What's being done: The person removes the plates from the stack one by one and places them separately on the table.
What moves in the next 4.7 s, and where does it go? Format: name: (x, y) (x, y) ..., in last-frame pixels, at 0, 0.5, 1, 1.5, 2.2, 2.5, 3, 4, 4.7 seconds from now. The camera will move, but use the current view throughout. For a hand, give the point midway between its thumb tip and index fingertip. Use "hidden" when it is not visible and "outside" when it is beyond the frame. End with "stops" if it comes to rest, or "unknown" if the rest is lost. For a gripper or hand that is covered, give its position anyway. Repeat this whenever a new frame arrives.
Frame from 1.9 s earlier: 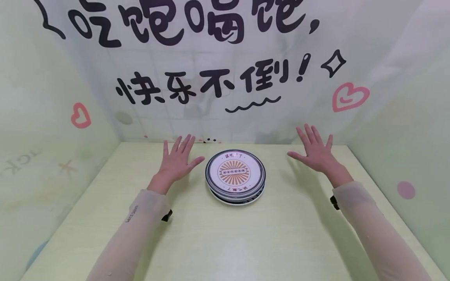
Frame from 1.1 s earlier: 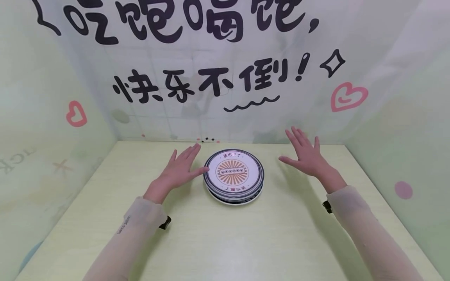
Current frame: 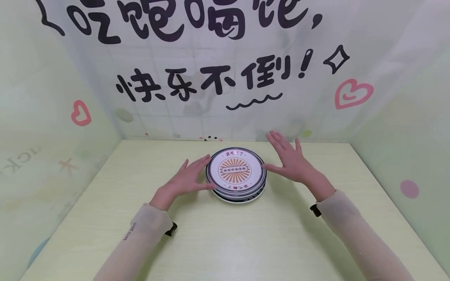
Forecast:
right hand: (259, 151) (251, 156) (249, 161) (247, 165) (249, 166) (253, 165) (255, 166) (256, 166) (258, 165)

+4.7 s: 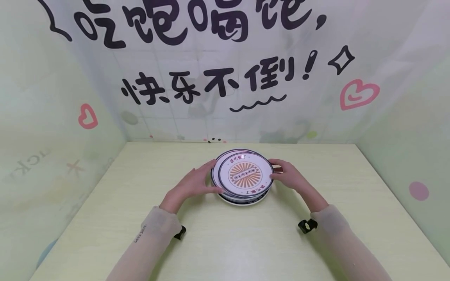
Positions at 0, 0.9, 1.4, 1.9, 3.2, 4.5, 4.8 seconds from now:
small white plate with orange sunburst: (245, 174) (247, 174) (248, 174) (248, 174) (250, 174) (256, 169) (258, 168)
right hand: (263, 168) (265, 169) (265, 169) (265, 168) (268, 165) (274, 161) (276, 160)

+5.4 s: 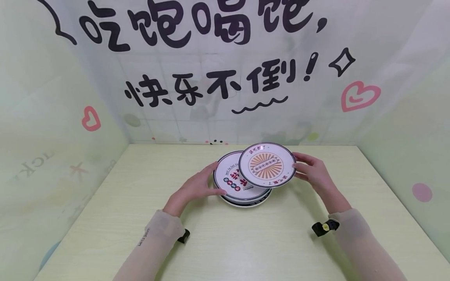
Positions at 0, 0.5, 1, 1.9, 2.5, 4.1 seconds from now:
small white plate with orange sunburst: (267, 165) (274, 161) (279, 158) (290, 157) (295, 155) (311, 154)
right hand: (286, 159) (293, 155) (299, 153) (309, 153) (314, 153) (329, 153)

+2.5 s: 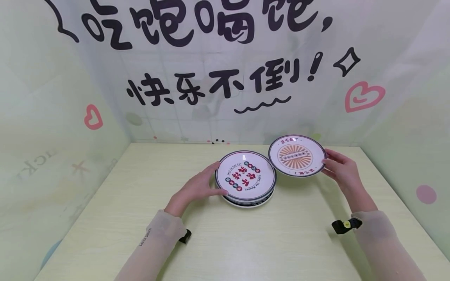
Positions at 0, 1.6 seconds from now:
small white plate with orange sunburst: (297, 156) (314, 155)
right hand: (316, 154) (332, 154)

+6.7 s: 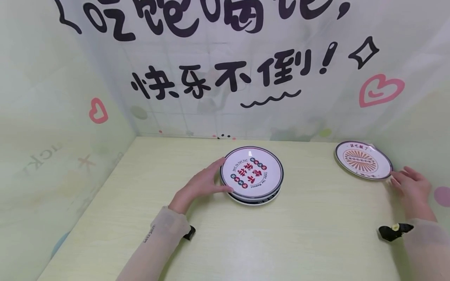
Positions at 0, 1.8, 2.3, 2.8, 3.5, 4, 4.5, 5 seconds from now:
right hand: (388, 168) (357, 156) (341, 152) (327, 150) (313, 150) (305, 152) (297, 153) (289, 155)

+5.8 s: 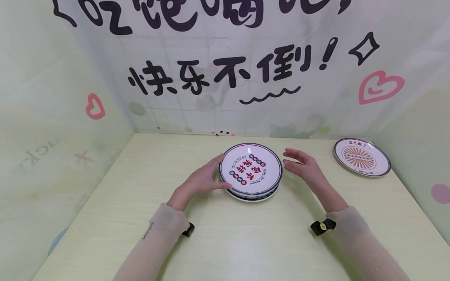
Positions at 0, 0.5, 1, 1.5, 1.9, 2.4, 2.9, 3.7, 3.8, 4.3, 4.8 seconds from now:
white plate with red characters and colored circles: (250, 169) (250, 169) (250, 169) (250, 169) (251, 169) (255, 170) (258, 169) (266, 166) (268, 165) (277, 161) (284, 158)
right hand: (278, 156) (274, 159) (271, 161) (271, 163) (272, 164) (275, 163) (278, 162) (288, 158) (290, 158) (299, 155) (307, 154)

